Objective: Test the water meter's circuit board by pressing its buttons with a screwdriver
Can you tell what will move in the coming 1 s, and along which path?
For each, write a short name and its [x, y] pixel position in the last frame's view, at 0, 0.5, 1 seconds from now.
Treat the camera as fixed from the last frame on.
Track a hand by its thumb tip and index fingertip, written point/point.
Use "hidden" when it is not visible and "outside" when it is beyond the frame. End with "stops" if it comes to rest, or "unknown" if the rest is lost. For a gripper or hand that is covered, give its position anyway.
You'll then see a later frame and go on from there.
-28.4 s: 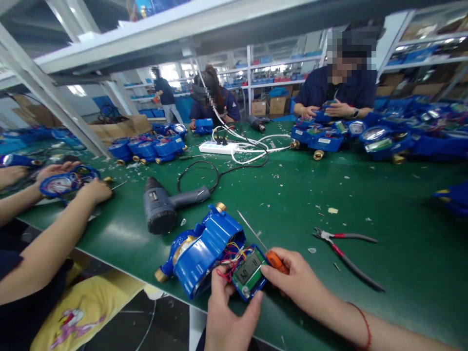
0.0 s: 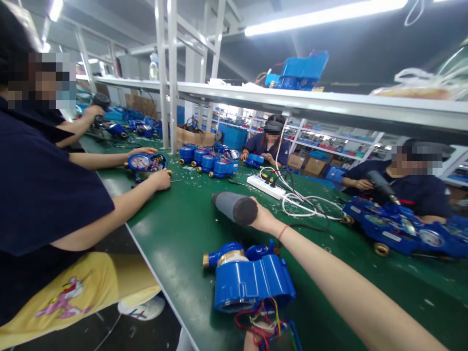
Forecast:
dark grey heat gun: [236, 207] [219, 216] [219, 216]
right hand: [238, 214]/[240, 207] [241, 220]/[240, 209] [371, 298]/[370, 288]

